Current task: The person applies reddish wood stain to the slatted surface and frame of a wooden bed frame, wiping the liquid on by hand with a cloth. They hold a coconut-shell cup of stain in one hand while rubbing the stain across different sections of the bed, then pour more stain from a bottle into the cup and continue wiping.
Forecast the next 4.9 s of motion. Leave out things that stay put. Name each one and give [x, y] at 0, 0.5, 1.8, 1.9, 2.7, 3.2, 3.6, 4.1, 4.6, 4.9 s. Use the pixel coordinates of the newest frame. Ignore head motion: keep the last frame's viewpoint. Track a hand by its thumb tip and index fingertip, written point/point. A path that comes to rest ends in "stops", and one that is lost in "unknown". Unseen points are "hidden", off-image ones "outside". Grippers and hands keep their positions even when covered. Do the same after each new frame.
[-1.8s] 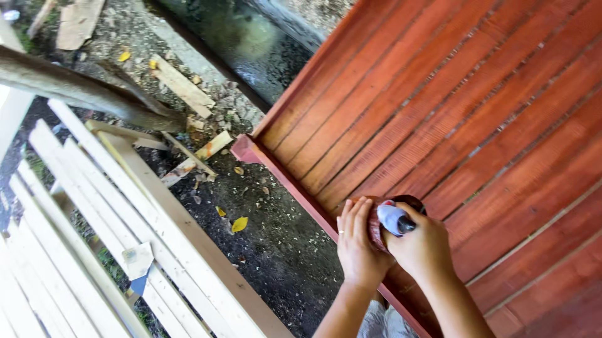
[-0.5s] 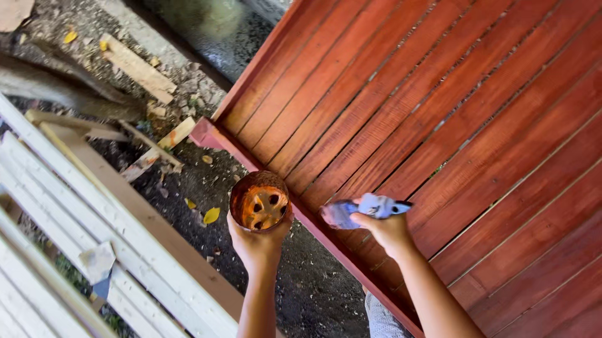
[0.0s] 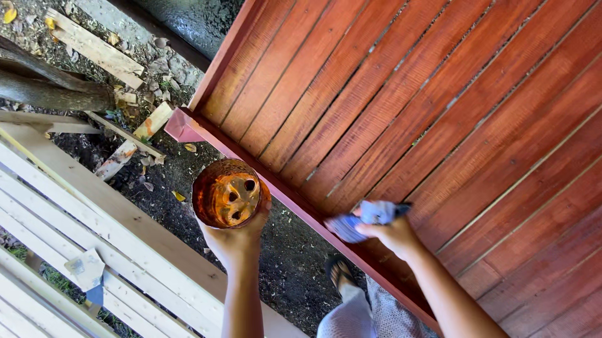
stain-coated cut plastic bottle cup: [228, 194] [224, 150] [252, 137] [254, 137] [261, 138] [255, 136] [213, 119] [262, 104] [299, 32] [349, 68]
paintbrush wrapped in blue cloth: [369, 219] [303, 179] [315, 202] [336, 217] [378, 252] [344, 230] [265, 149] [376, 146] outside outside
left hand: [268, 200]/[210, 187] [263, 166]/[209, 140] [276, 165]/[240, 124] [277, 165]/[241, 124] [287, 167]/[248, 124] [277, 163]/[244, 124] [232, 146]/[197, 104] [273, 135]/[242, 67] [313, 97]/outside [355, 125]/[319, 25]
right hand: [353, 225]/[354, 209] [296, 192]/[300, 176] [304, 218]/[311, 203] [322, 230]/[326, 215] [366, 265]/[366, 250] [338, 244]/[345, 234] [253, 156]/[261, 143] [361, 140]/[377, 138] outside outside

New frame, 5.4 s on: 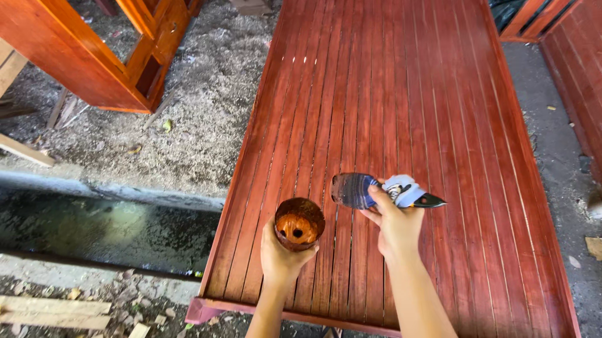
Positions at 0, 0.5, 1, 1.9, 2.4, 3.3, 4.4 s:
stain-coated cut plastic bottle cup: [299, 224] [305, 228] [284, 236] [179, 303] [180, 299] [185, 295] [196, 293]
paintbrush wrapped in blue cloth: [388, 192] [322, 218] [289, 248] [266, 298] [266, 305] [250, 308] [268, 306]
left hand: [316, 245]/[279, 215] [318, 238]/[285, 202] [292, 250]/[267, 219] [198, 313]/[157, 291] [198, 307]/[159, 287] [202, 306]/[164, 284] [212, 304]/[175, 283]
right hand: [374, 191]/[385, 182] [316, 231]/[316, 210] [297, 253]/[289, 238] [259, 298]/[267, 293] [252, 308]/[262, 299] [243, 307]/[250, 310] [259, 320]/[263, 308]

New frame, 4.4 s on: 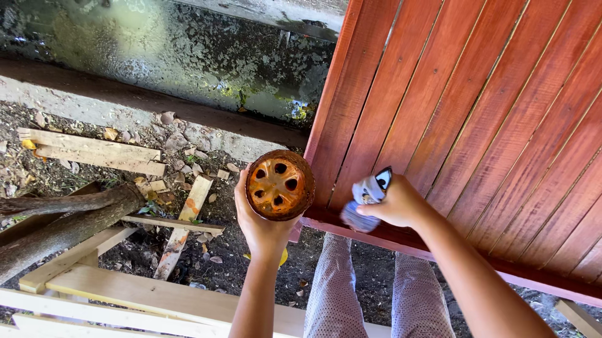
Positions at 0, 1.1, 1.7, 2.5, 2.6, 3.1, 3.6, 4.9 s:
stain-coated cut plastic bottle cup: [279, 186] [285, 181] [306, 176] [322, 174] [323, 174] [330, 174] [328, 171] [354, 180]
paintbrush wrapped in blue cloth: [368, 198] [380, 212] [390, 212] [390, 210] [404, 215] [395, 213] [448, 230] [395, 212]
left hand: [304, 202]/[248, 169] [311, 198]/[257, 166] [329, 196]/[278, 158] [343, 196]/[294, 149] [344, 196]/[294, 148] [349, 196]/[303, 147] [348, 193]/[302, 147] [374, 202]/[328, 147]
right hand: [354, 213]/[360, 198] [366, 225]/[372, 215] [386, 229]/[392, 218] [380, 225]/[379, 211] [394, 229]/[392, 214] [382, 229]/[382, 212] [432, 245]/[430, 230] [390, 227]/[393, 216]

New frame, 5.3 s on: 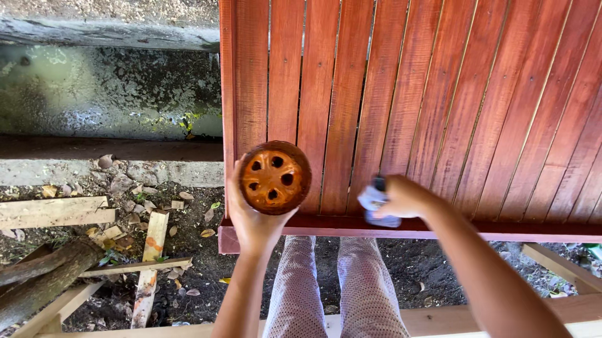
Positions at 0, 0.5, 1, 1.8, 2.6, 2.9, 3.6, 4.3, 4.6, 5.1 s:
stain-coated cut plastic bottle cup: [275, 178] [181, 196] [274, 174] [340, 177] [352, 185] [345, 190] [313, 194] [309, 189] [307, 147] [328, 33]
paintbrush wrapped in blue cloth: [377, 201] [261, 198] [365, 204] [412, 213] [370, 197] [419, 204] [391, 198] [447, 184] [339, 156] [380, 82]
left hand: [301, 194]/[244, 159] [230, 199]/[157, 189] [306, 189]/[251, 164] [361, 196]/[317, 158] [352, 189]/[345, 168] [344, 190]/[331, 169] [324, 203]/[284, 175] [317, 197]/[283, 172] [312, 152]/[275, 127] [323, 47]/[305, 2]
right hand: [376, 217]/[373, 203] [253, 211]/[258, 199] [364, 220]/[356, 205] [418, 231]/[418, 220] [370, 206]/[371, 198] [404, 216]/[397, 203] [385, 212]/[378, 198] [421, 198]/[418, 178] [327, 160]/[328, 140] [364, 71]/[373, 38]

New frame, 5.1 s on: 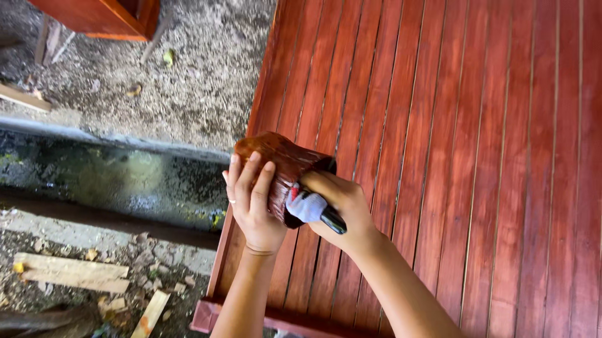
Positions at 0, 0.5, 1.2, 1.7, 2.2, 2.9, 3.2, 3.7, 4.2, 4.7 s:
stain-coated cut plastic bottle cup: [284, 176] [303, 167] [258, 273] [265, 280] [268, 276] [249, 274] [217, 274] [191, 274] [202, 262] [254, 266]
paintbrush wrapped in blue cloth: [309, 207] [345, 192] [351, 303] [367, 319] [370, 311] [361, 316] [284, 296] [237, 289] [265, 283] [346, 302]
left hand: [283, 182]/[270, 161] [294, 172]/[295, 147] [267, 284]/[231, 254] [276, 293]/[237, 260] [281, 291]/[239, 256] [265, 289]/[220, 257] [238, 290]/[188, 262] [215, 287]/[161, 260] [223, 279]/[174, 246] [269, 283]/[230, 241]
right hand: [302, 199]/[301, 182] [325, 176]/[334, 187] [347, 314]/[347, 301] [362, 332]/[363, 320] [361, 325]/[358, 312] [353, 331]/[355, 321] [282, 314]/[284, 295] [228, 302]/[233, 285] [258, 283]/[267, 273] [339, 302]/[351, 304]

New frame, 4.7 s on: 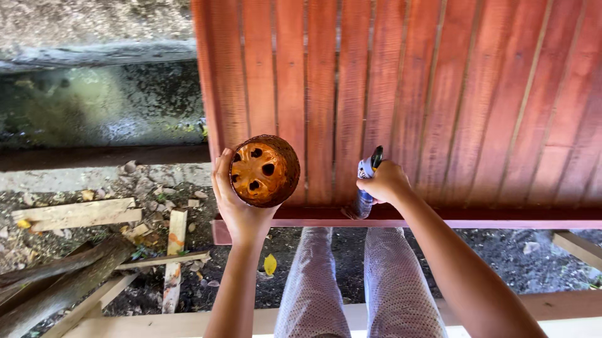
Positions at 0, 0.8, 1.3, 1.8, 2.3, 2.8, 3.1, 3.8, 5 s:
stain-coated cut plastic bottle cup: [264, 171] [415, 168] [448, 174] [440, 155] [556, 172] outside outside outside outside
paintbrush wrapped in blue cloth: [366, 181] [517, 185] [513, 191] [443, 184] [569, 196] outside outside outside [556, 194]
left hand: [286, 184]/[228, 151] [425, 185]/[393, 139] [454, 189]/[429, 144] [449, 173]/[423, 123] [555, 189]/[546, 136] outside outside outside outside/[585, 127]
right hand: [360, 182]/[372, 182] [506, 188]/[518, 187] [534, 210]/[531, 201] [441, 189]/[451, 180] [561, 197]/[570, 201] outside outside outside [556, 208]/[551, 194]

